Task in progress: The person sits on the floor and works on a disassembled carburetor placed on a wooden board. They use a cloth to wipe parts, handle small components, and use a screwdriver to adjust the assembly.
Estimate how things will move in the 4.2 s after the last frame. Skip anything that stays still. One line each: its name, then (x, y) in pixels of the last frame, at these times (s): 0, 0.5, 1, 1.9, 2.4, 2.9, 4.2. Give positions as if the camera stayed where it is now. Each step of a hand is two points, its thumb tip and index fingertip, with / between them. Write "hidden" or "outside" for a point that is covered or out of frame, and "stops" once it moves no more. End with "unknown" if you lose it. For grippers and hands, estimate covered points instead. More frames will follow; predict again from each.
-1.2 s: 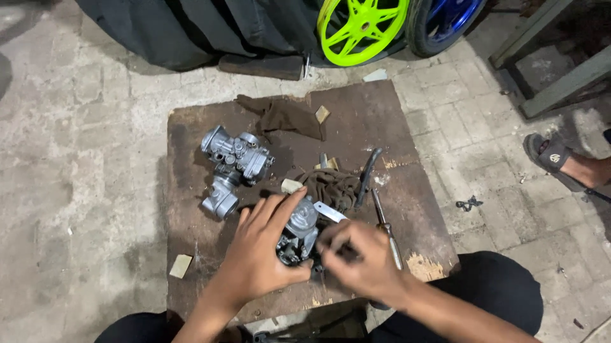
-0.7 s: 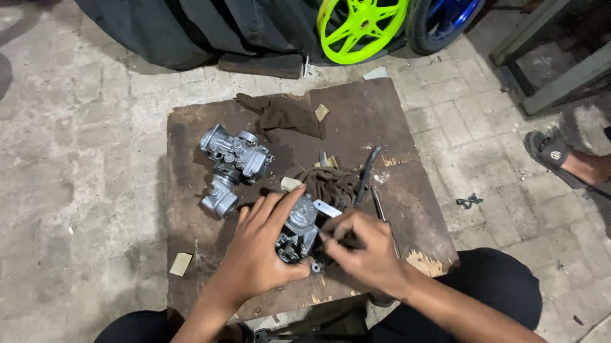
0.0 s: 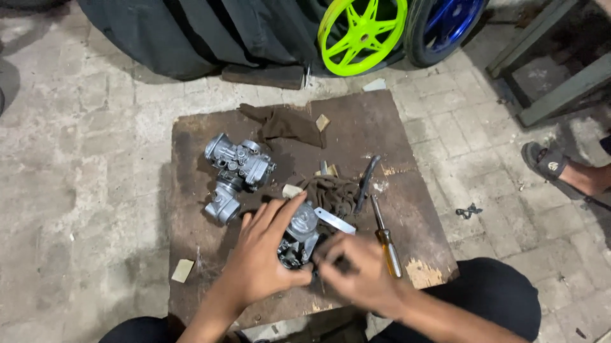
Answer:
small dark wiping cloth: (336, 262) (345, 250) (345, 251) (347, 251) (346, 254) (345, 259) (341, 266)
right hand: (318, 261)/(329, 266) (326, 247)/(329, 250) (324, 252)/(332, 253) (324, 252)/(341, 257) (324, 256)/(339, 262) (323, 261)/(339, 265) (316, 269)/(338, 273)

